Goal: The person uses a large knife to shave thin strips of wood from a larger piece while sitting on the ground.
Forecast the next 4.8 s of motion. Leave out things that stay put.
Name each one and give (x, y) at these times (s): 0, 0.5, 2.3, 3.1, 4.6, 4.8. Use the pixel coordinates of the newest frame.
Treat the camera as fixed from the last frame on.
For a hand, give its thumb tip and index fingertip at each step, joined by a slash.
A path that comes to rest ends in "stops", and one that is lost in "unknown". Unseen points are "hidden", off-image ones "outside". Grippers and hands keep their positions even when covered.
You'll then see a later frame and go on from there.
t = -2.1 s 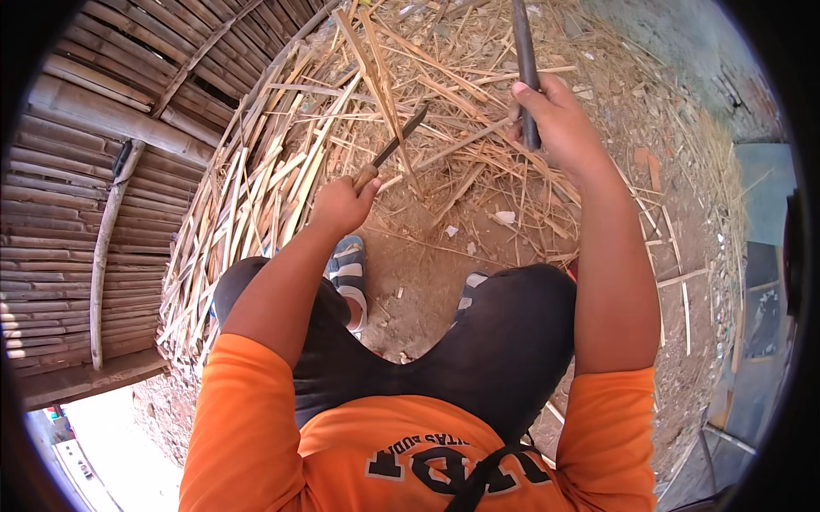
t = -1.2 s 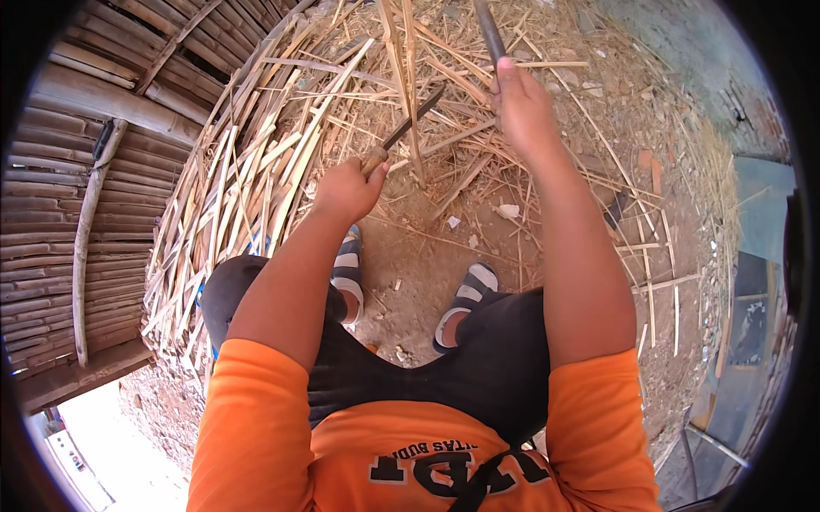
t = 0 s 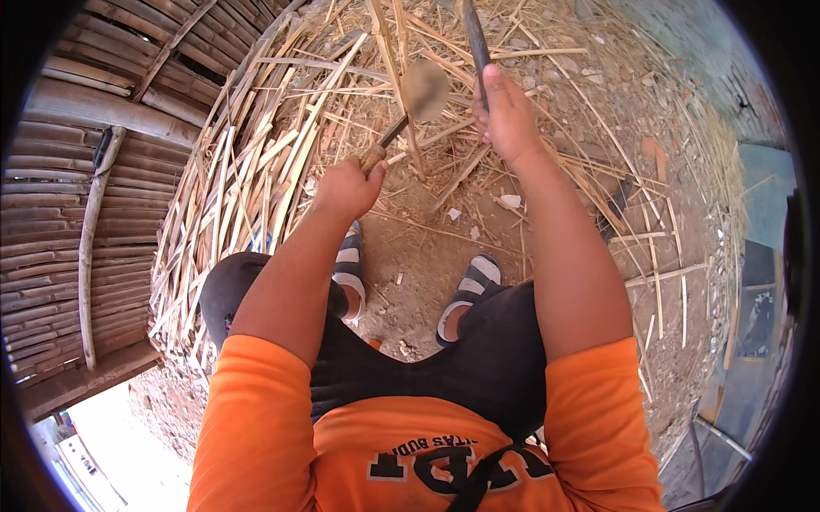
large knife with wooden handle: (395, 131) (396, 133) (423, 183) (424, 168) (399, 157) (403, 159)
dark-handled hammer: (478, 45) (479, 39) (492, 139) stops
flat bamboo stick: (391, 67) (391, 67) (324, 124) (320, 115) (290, 112) (297, 111)
thin bamboo strip: (402, 45) (402, 45) (339, 77) (366, 56) (342, 53) (353, 55)
left hand: (385, 165)/(356, 179) (386, 166)/(358, 179) (295, 49)/(274, 42) (296, 47)/(297, 48) (270, 44)/(270, 45) (277, 41)/(276, 43)
right hand: (483, 73)/(468, 107) (491, 55)/(473, 88) (436, 211)/(448, 197) (442, 212)/(443, 199) (426, 197)/(429, 180) (425, 199)/(424, 184)

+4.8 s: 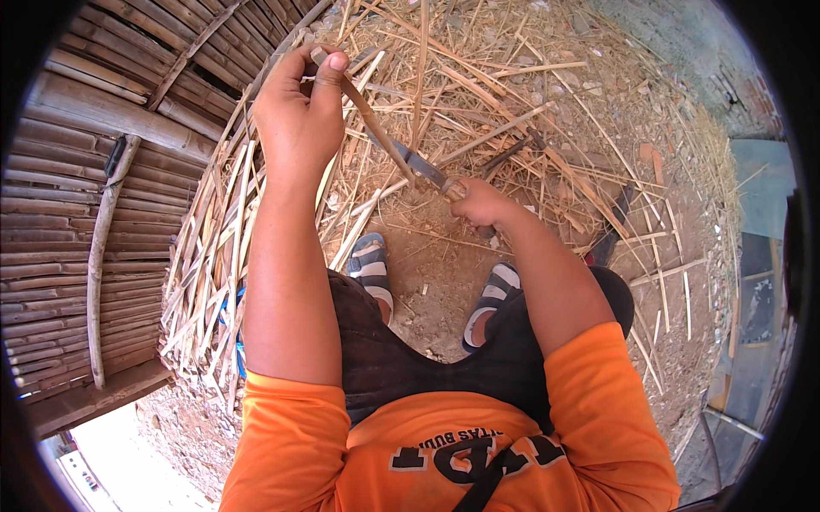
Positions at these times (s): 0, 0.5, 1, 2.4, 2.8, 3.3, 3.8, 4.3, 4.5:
large knife with wooden handle: (430, 174) (420, 171) (420, 163) (426, 180) (434, 194) (440, 197) (457, 169) (462, 154) (459, 137)
flat bamboo stick: (374, 125) (360, 128) (364, 129) (367, 123) (358, 129) (350, 129) (343, 131) (295, 129) (309, 130)
thin bamboo strip: (422, 77) (349, 100) (332, 114) (416, 77) (367, 101) (479, 86) (399, 132) stops
left hand: (340, 55)/(333, 57) (333, 57)/(319, 60) (337, 56)/(321, 57) (334, 59)/(327, 61) (317, 61)/(306, 61) (302, 63)/(299, 67) (269, 52)/(261, 60) (206, 59)/(201, 69) (246, 58)/(233, 63)
right hand: (454, 211)/(451, 197) (462, 203)/(457, 183) (460, 196)/(455, 180) (439, 219)/(443, 214) (457, 216)/(457, 204) (455, 228)/(465, 225) (458, 204)/(464, 209) (465, 190)/(471, 195) (462, 174)/(472, 176)

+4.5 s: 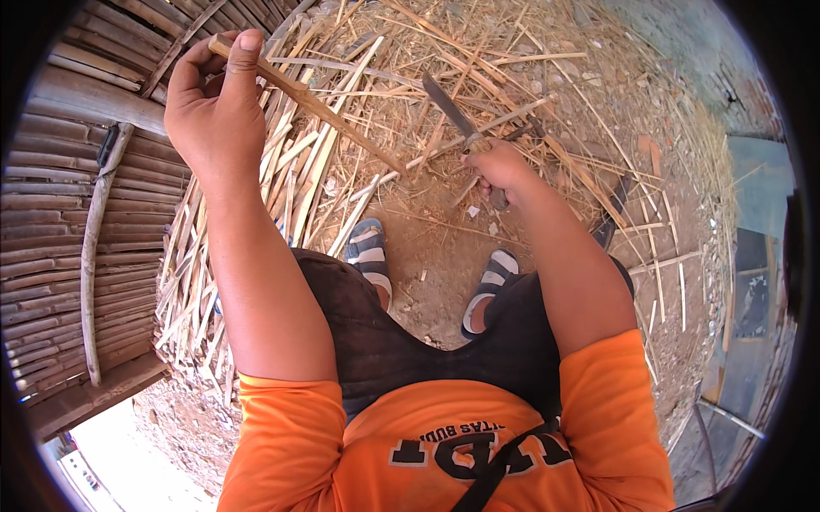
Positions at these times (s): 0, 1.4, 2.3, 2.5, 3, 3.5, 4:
large knife with wooden handle: (461, 123) (418, 124) (405, 183) (416, 142) (430, 195) (410, 193) (400, 139)
flat bamboo stick: (316, 109) (333, 130) (320, 134) stops
left hand: (254, 33)/(238, 40) (216, 76)/(272, 83) (214, 82)/(251, 92) (219, 81)/(253, 88) (224, 79)/(260, 92) (223, 85)/(253, 96) (226, 84)/(252, 96)
right hand: (465, 160)/(474, 162) (412, 180)/(429, 172) (417, 228)/(426, 216) (411, 192)/(423, 185) (432, 238)/(442, 229) (411, 228)/(422, 217) (399, 199)/(411, 186)

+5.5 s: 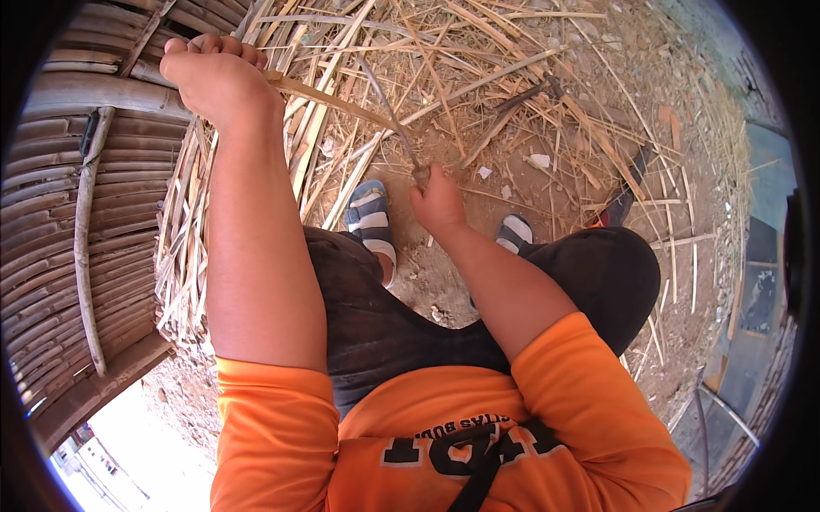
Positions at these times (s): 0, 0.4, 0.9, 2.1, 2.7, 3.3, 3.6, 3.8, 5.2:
large knife with wooden handle: (400, 131) (426, 135) (395, 109) (374, 81) (366, 103) (367, 114) (397, 114) (362, 75) (370, 122)
flat bamboo stick: (305, 91) (312, 87) (306, 71) (311, 79) (314, 78) (318, 80) (321, 74) (318, 76) (331, 77)
left hand: (179, 48)/(210, 54) (185, 38)/(220, 46) (174, 22)/(228, 26) (199, 3)/(220, 44) (210, 7)/(220, 41) (217, 4)/(223, 46) outside/(232, 38) stops
right hand: (417, 186)/(427, 172) (418, 181)/(429, 176) (397, 170)/(405, 159) (384, 151)/(392, 136) (388, 162)/(400, 144) (394, 169)/(406, 150) (410, 168)/(418, 154) (386, 150)/(396, 135) (393, 177)/(404, 163)

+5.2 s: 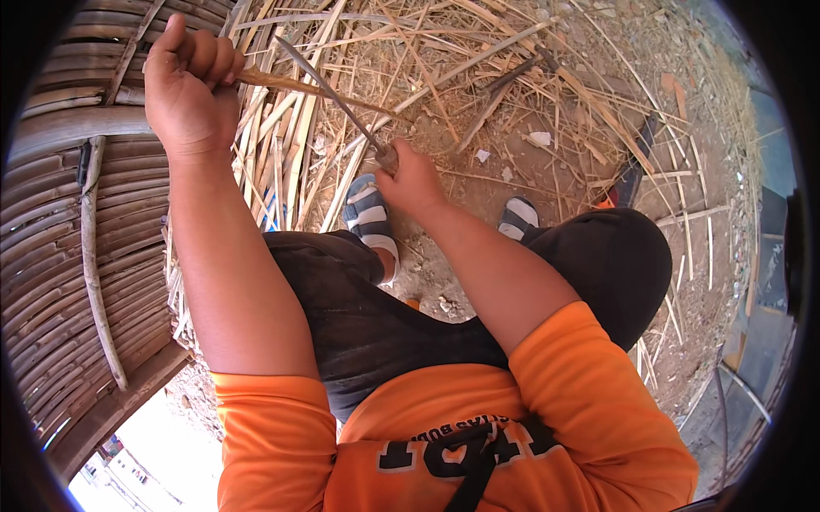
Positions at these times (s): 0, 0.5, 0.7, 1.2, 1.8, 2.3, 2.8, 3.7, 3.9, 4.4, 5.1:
large knife with wooden handle: (352, 118) (332, 99) (399, 145) (355, 114) (400, 110) (329, 99) (320, 121) (318, 113) (334, 109) (336, 114) (391, 136)
flat bamboo stick: (287, 84) (287, 85) (286, 86) (287, 83) (294, 73) (278, 88) (273, 101) (265, 102) (281, 97) stops
left hand: (172, 23)/(179, 73) (174, 25)/(179, 73) (168, 28)/(174, 77) (173, 21)/(176, 73) (167, 7)/outside (157, 43)/(189, 34) (149, 65)/(168, 61) (144, 70)/(167, 70) (154, 59)/(179, 59) (152, 62)/(177, 63) (150, 64)/(172, 65)
right hand: (383, 172)/(393, 155) (362, 160)/(375, 143) (409, 186)/(418, 174) (381, 174)/(394, 156) (403, 163)/(411, 152) (360, 167)/(368, 139) (365, 182)/(376, 160) (357, 172)/(365, 150) (369, 172)/(375, 154) (368, 171)/(378, 153) (405, 184)/(417, 174)

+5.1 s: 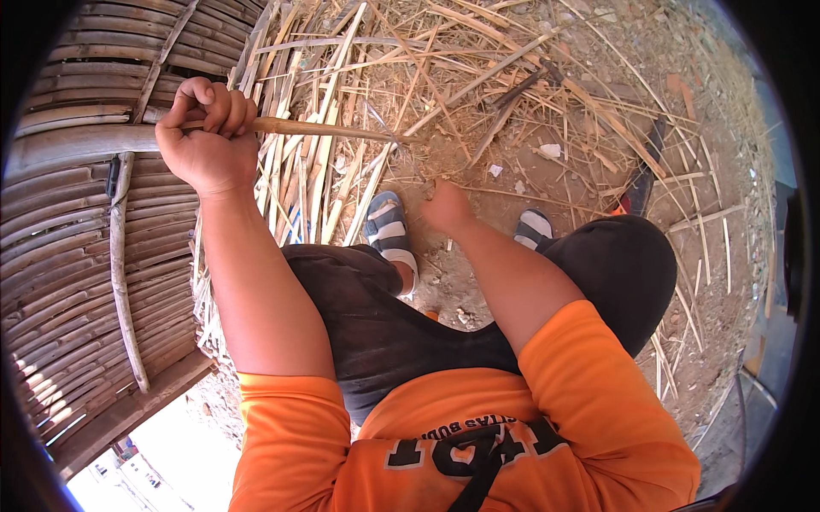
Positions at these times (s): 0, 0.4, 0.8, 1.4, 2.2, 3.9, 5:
large knife with wooden handle: (405, 156) (333, 139) (364, 151) (364, 140) (317, 137) (412, 162) (422, 162)
left hand: (181, 98)/(202, 100) (180, 96)/(201, 96) (171, 114)/(182, 110) (175, 108)/(190, 103) (174, 105)/(191, 99) (168, 110)/(188, 99) (165, 113)/(185, 102)
right hand: (420, 202)/(432, 191) (375, 193)/(381, 172) (392, 201)/(400, 186) (391, 192)/(398, 178) (362, 185)/(370, 166) (424, 205)/(433, 191) (433, 210)/(440, 202)

